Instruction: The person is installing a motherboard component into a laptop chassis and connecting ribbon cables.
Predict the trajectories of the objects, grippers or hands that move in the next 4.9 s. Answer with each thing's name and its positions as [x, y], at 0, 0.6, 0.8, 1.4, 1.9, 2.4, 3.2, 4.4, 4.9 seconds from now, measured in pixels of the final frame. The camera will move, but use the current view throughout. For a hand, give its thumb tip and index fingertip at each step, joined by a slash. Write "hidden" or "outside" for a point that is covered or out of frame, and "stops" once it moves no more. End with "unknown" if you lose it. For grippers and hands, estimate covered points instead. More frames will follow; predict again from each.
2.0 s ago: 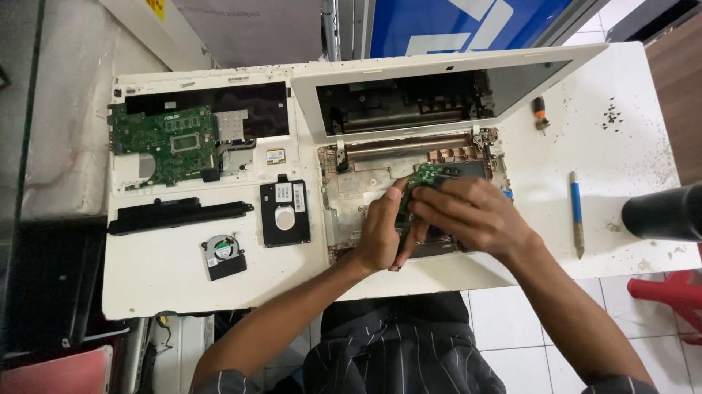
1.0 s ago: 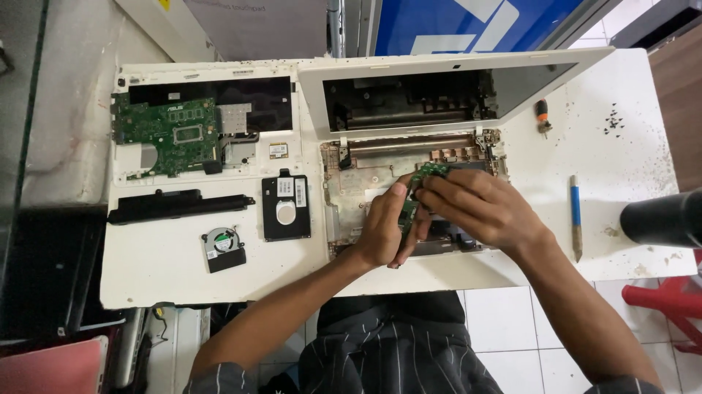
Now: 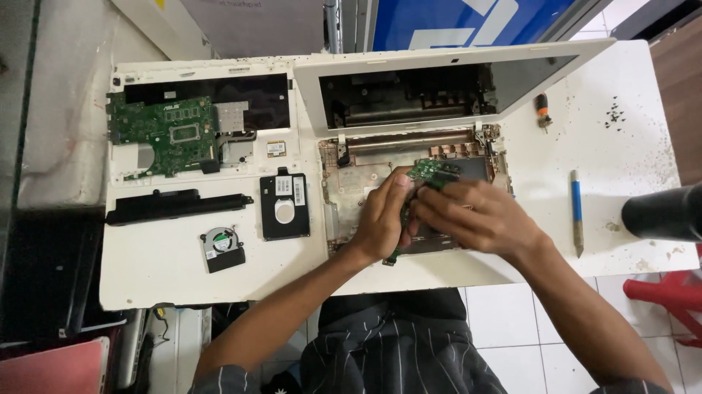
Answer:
small green circuit board with ribbon cable: [416, 188] [415, 190] [412, 190] [414, 192] [414, 195] [414, 194] [419, 190] [407, 181] [398, 169]
left hand: [399, 179]/[430, 177] [390, 182]/[429, 177] [386, 183]/[429, 177] [383, 184]/[429, 179] [387, 186]/[431, 181] [387, 185]/[430, 179] [384, 185]/[424, 174] [375, 178]/[415, 161] [357, 169]/[396, 146]
right hand: [434, 200]/[420, 203] [429, 203]/[417, 201] [419, 208]/[408, 207] [415, 202]/[408, 201] [415, 206]/[408, 206] [422, 205]/[417, 207] [439, 196]/[430, 196] [415, 197]/[405, 200] [398, 186]/[387, 187]

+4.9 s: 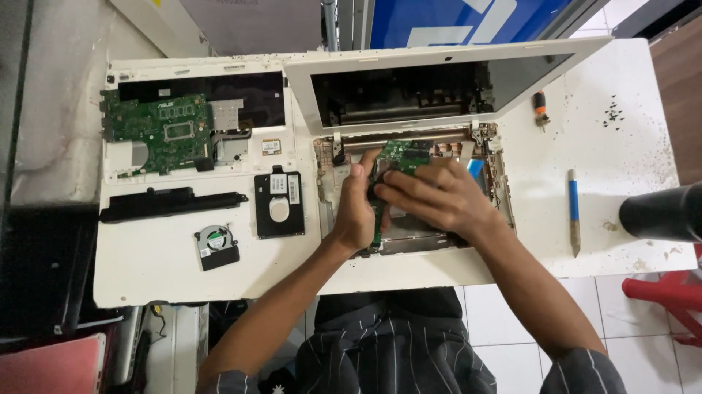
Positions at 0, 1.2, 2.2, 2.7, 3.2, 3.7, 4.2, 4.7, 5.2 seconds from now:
small green circuit board with ribbon cable: [395, 169] [398, 145] [405, 151] [399, 141] [386, 134] [392, 134] [390, 142] stops
open white laptop chassis with screen: [410, 141] [410, 141] [415, 139] [411, 109] [405, 96] [403, 89] stops
small black pad: hidden [411, 142] [419, 246] [419, 215] [420, 201] [435, 133] [409, 132] stops
left hand: [354, 168]/[393, 146] [374, 139]/[414, 130] [384, 138]/[414, 124] [372, 129]/[399, 114] [360, 118]/[391, 105] [357, 121]/[394, 115] [360, 134]/[397, 121] [359, 148]/[392, 126] [364, 152]/[394, 129]
right hand: [394, 186]/[383, 186] [416, 158]/[396, 157] [401, 255]/[403, 236] [400, 226]/[402, 208] [398, 213]/[399, 193] [447, 133]/[433, 134] [424, 138]/[402, 140] stops

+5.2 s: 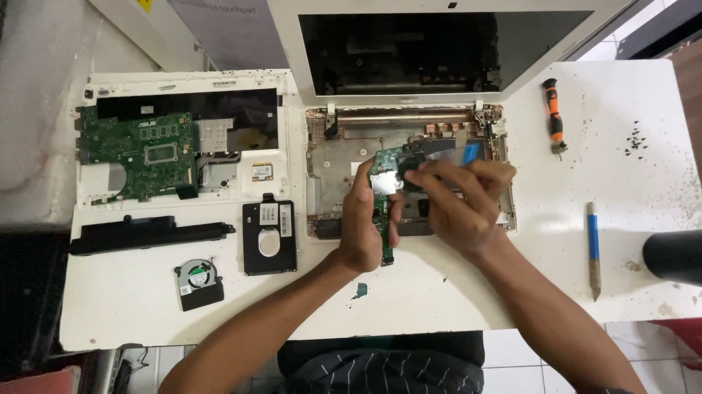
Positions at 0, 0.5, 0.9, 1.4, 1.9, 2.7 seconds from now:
small green circuit board with ribbon cable: [391, 181] [390, 173] [388, 173] [390, 171] [393, 166] [395, 138]
small black pad: [409, 171] [419, 165] [403, 182] [420, 162] [413, 170] [409, 141]
left hand: [361, 190]/[396, 160] [357, 179]/[394, 158] [361, 178]/[394, 156] [359, 175]/[394, 155] [364, 170]/[399, 151] [371, 138]/[397, 110]
right hand: [432, 170]/[407, 177] [437, 168]/[415, 175] [420, 178]/[404, 187] [439, 162]/[416, 170] [433, 169]/[414, 178] [423, 143]/[406, 147]

